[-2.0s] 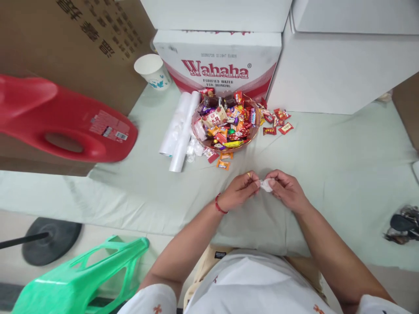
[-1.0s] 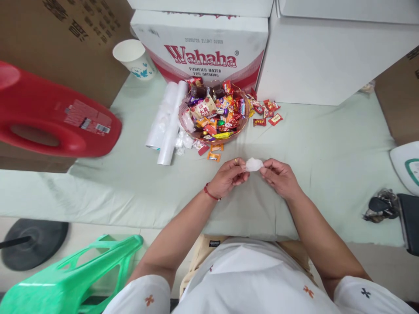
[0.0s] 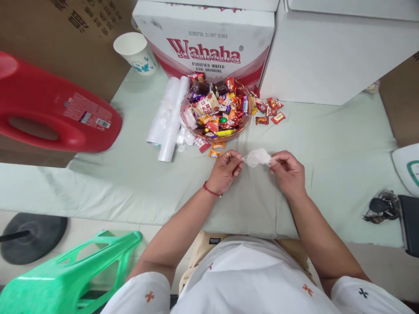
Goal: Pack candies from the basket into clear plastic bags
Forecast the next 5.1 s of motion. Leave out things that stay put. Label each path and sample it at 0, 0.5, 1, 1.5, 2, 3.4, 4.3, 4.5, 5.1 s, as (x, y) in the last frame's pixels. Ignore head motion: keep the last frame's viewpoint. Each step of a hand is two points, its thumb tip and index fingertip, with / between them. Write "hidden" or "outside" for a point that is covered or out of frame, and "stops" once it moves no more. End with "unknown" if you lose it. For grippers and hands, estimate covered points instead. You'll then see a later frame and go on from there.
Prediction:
clear plastic bag: (257, 158) (257, 164) (258, 172) (259, 168) (262, 164) (259, 178) (240, 162) (246, 165) (259, 164)
left hand: (245, 156)/(239, 160) (241, 154)/(245, 152) (260, 176)/(253, 177) (256, 175)/(247, 175) (251, 169)/(242, 170) (236, 160)/(238, 157) (234, 168)/(235, 167) (234, 168)/(233, 166) (235, 158)/(234, 155)
right hand: (269, 162)/(270, 161) (272, 163)/(272, 162) (262, 167)/(263, 163) (265, 171)/(268, 150) (282, 152)/(282, 154) (290, 201)/(284, 201) (245, 171)/(246, 173) (253, 164)/(255, 169) (279, 148)/(280, 154)

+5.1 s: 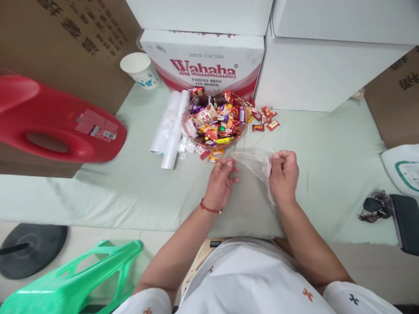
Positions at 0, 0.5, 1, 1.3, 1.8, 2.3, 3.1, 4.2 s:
clear plastic bag: (257, 168) (256, 180) (254, 170) (257, 172) (257, 173) (253, 174) (254, 189) (241, 180)
left hand: (234, 163)/(234, 161) (243, 168)/(246, 182) (240, 165)/(243, 178) (241, 166)/(250, 182) (240, 169)/(246, 179) (247, 173)/(256, 178) (233, 173)/(244, 175) (211, 170)/(220, 168)
right hand: (275, 153)/(276, 159) (270, 155)/(273, 162) (258, 175)/(257, 180) (271, 171)/(268, 176) (276, 177)/(272, 181) (260, 175)/(257, 183) (273, 169)/(254, 177) (268, 178)/(259, 181)

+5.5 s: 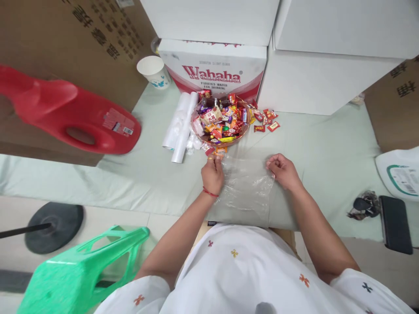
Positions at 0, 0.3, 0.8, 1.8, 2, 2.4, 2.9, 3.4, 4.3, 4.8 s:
clear plastic bag: (245, 184) (243, 177) (243, 175) (244, 175) (243, 176) (244, 180) (243, 180) (245, 180) (237, 176) (236, 167)
handful of red-wrapped candies: (265, 120) (265, 120) (265, 120) (266, 123) (274, 125) (240, 172) stops
left hand: (217, 157)/(220, 160) (212, 159)/(212, 161) (237, 170)/(232, 155) (229, 180)/(229, 167) (229, 179)/(228, 166) (226, 178)/(227, 164) (224, 178)/(226, 166) (237, 180)/(236, 170) (212, 202)/(217, 202) (212, 162)/(213, 161)
right hand: (265, 162)/(269, 163) (263, 153)/(263, 153) (251, 178)/(256, 168) (259, 127)/(267, 119) (272, 129)/(273, 124) (240, 177)/(232, 175) (249, 171)/(242, 163) (240, 161)/(235, 161) (265, 193)/(262, 195) (257, 162)/(256, 160)

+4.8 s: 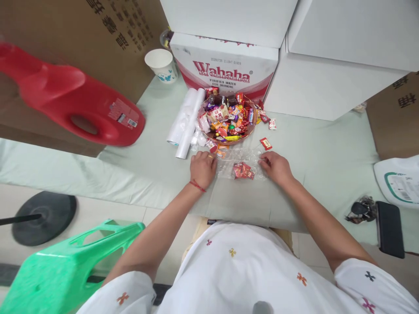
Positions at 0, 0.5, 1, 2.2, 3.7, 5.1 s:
clear plastic bag: (240, 166) (244, 167) (234, 168) (224, 174) (234, 171) (243, 173)
handful of red-wrapped candies: (244, 171) (247, 173) (241, 171) (233, 174) (237, 171) (243, 175)
left hand: (216, 160)/(217, 159) (241, 178)/(250, 171) (241, 175)/(245, 173) (211, 169)/(215, 172) (240, 186)/(247, 180) (245, 170)/(244, 170)
right hand: (261, 162)/(260, 160) (240, 154)/(241, 146) (244, 170)/(236, 169) (238, 177)/(232, 175) (242, 168)/(240, 169) (235, 192)/(235, 180)

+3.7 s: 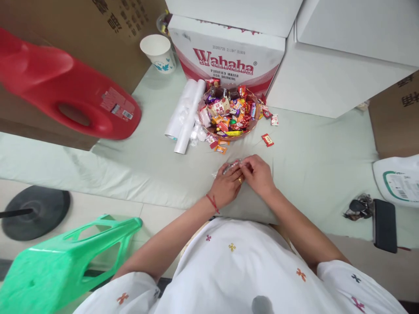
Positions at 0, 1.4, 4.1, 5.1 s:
clear plastic bag: (235, 167) (245, 169) (381, 117) (363, 107)
handful of red-wrapped candies: (238, 167) (244, 171) (383, 117) (365, 107)
left hand: (240, 182)/(248, 176) (246, 166)/(244, 167) (242, 186)/(236, 182) (195, 145)/(196, 145)
right hand: (243, 164)/(241, 166) (235, 188)/(236, 176) (408, 118)/(396, 128) (306, 173)/(303, 172)

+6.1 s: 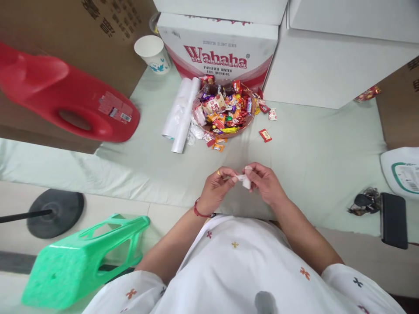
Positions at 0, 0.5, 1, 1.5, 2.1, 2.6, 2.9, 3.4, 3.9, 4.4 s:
clear plastic bag: (244, 180) (249, 171) (263, 177) (266, 184) (253, 175) (252, 171) (252, 175) (252, 169) (248, 177) (251, 180)
left hand: (238, 177)/(234, 177) (224, 166)/(230, 171) (252, 176)/(249, 177) (237, 210)/(240, 214) (255, 182)/(249, 187) (247, 176)/(242, 181) (251, 175)/(248, 183) (255, 176)/(253, 177) (252, 169)/(250, 177) (252, 172)/(253, 177)
right hand: (249, 167)/(246, 169) (274, 161)/(275, 164) (279, 161)/(282, 166) (284, 159)/(288, 166) (274, 162)/(275, 167) (276, 156)/(274, 159) (258, 167)/(260, 170) (252, 168)/(258, 174) (250, 172)/(250, 176) (254, 168)/(254, 174)

